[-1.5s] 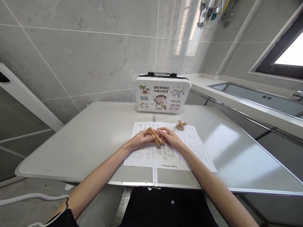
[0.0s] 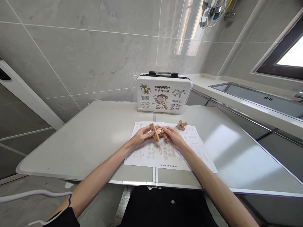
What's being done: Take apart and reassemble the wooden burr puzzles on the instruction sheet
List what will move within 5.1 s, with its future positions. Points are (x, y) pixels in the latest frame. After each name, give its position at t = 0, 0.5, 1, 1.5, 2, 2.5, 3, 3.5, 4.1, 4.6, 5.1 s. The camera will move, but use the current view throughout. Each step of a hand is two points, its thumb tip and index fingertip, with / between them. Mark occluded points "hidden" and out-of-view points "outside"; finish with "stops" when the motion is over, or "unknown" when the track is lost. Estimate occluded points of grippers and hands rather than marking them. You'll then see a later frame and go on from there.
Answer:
larger brown wooden burr puzzle: (157, 132) (156, 132) (156, 132) (156, 131) (156, 131) (159, 135) (160, 135) (160, 137) (156, 134) (144, 126) (139, 125)
left hand: (156, 132)/(161, 128) (155, 131)/(159, 127) (154, 132)/(157, 127) (153, 130)/(156, 126) (152, 128)/(155, 123) (159, 140)/(160, 138) (159, 141)/(159, 140) (159, 140)/(158, 138) (159, 141)/(155, 130) (149, 131)/(146, 123) (156, 138)/(158, 135)
right hand: (163, 127)/(162, 130) (164, 127)/(163, 131) (165, 126)/(163, 128) (165, 125)/(164, 128) (166, 125)/(166, 129) (165, 126)/(166, 128) (165, 129)/(164, 128) (164, 131)/(161, 131) (164, 131)/(163, 128) (165, 131)/(163, 130) (170, 127)/(172, 124)

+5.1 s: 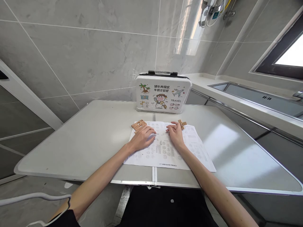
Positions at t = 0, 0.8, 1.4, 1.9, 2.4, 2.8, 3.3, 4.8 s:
smaller pale wooden burr puzzle: (181, 125) (171, 120) (154, 130) (154, 131) (154, 133) (153, 130) (150, 127) (155, 132)
left hand: (155, 138)/(157, 135) (155, 135)/(156, 133) (157, 137)/(156, 126) (158, 139)/(156, 127) (159, 141)/(153, 131) (158, 136)/(152, 129) (154, 128)/(151, 126) (157, 140)/(149, 131)
right hand: (169, 126)/(171, 123) (168, 126)/(170, 123) (160, 130)/(159, 131) (157, 137)/(155, 139) (157, 136)/(158, 136) (155, 137)/(155, 131) (157, 133)/(158, 131) (163, 129)/(164, 130)

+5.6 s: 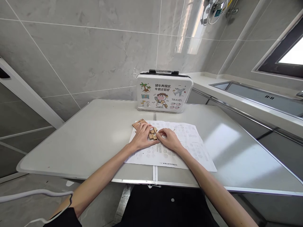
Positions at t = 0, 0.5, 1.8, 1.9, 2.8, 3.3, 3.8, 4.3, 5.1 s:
smaller pale wooden burr puzzle: (152, 134) (149, 132) (145, 132) stops
left hand: (159, 142)/(155, 129) (151, 134)/(152, 125) (157, 144)/(161, 140) (157, 144)/(161, 140) (157, 144)/(161, 140) (157, 144)/(160, 140) (157, 144)/(160, 140) (157, 144)/(160, 141) (148, 126)/(148, 125)
right hand: (158, 135)/(158, 135) (158, 133)/(156, 134) (162, 140)/(156, 138) (162, 140)/(156, 138) (161, 140)/(156, 138) (161, 140)/(156, 138) (161, 140)/(156, 138) (162, 140)/(156, 138) (158, 136)/(156, 137)

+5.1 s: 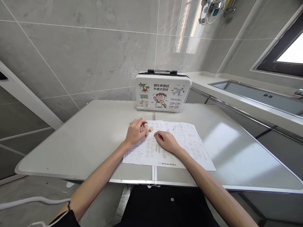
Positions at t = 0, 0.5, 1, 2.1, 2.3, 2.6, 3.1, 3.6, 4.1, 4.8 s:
left hand: (147, 126)/(147, 125) (139, 125)/(138, 121) (140, 126)/(137, 121) (137, 128)/(133, 124) (137, 127)/(133, 124) (137, 127)/(133, 124) (136, 128)/(133, 124) (136, 129)/(134, 124) (136, 129)/(135, 124) (136, 126)/(134, 122)

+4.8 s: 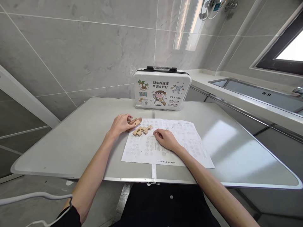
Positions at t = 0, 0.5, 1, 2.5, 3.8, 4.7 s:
larger brown wooden burr puzzle: (135, 122) (137, 123) (137, 123) (137, 123) (138, 121) (167, 122)
left hand: (135, 125)/(133, 120) (140, 126)/(135, 120) (140, 128)/(136, 121) (137, 126)/(136, 127) (138, 125)/(137, 124) (166, 120)/(169, 118)
right hand: (156, 134)/(154, 136) (156, 134)/(154, 136) (156, 134)/(154, 136) (155, 134)/(154, 136) (155, 134)/(154, 136) (170, 117)/(164, 119)

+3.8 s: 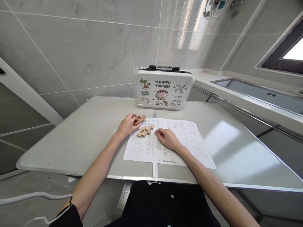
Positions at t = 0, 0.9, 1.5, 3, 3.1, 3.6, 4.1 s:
larger brown wooden burr puzzle: (140, 120) (169, 121) stops
left hand: (140, 124)/(139, 123) (169, 119)/(171, 118) (166, 123)/(166, 115) (170, 126)/(167, 127) (170, 126)/(167, 127) (171, 126)/(169, 126) (167, 123)/(166, 123)
right hand: (157, 133)/(155, 135) (172, 116)/(166, 118) (179, 115)/(174, 119) (173, 118)/(167, 118) (173, 118)/(168, 117) (174, 116)/(169, 119) (172, 118)/(168, 121)

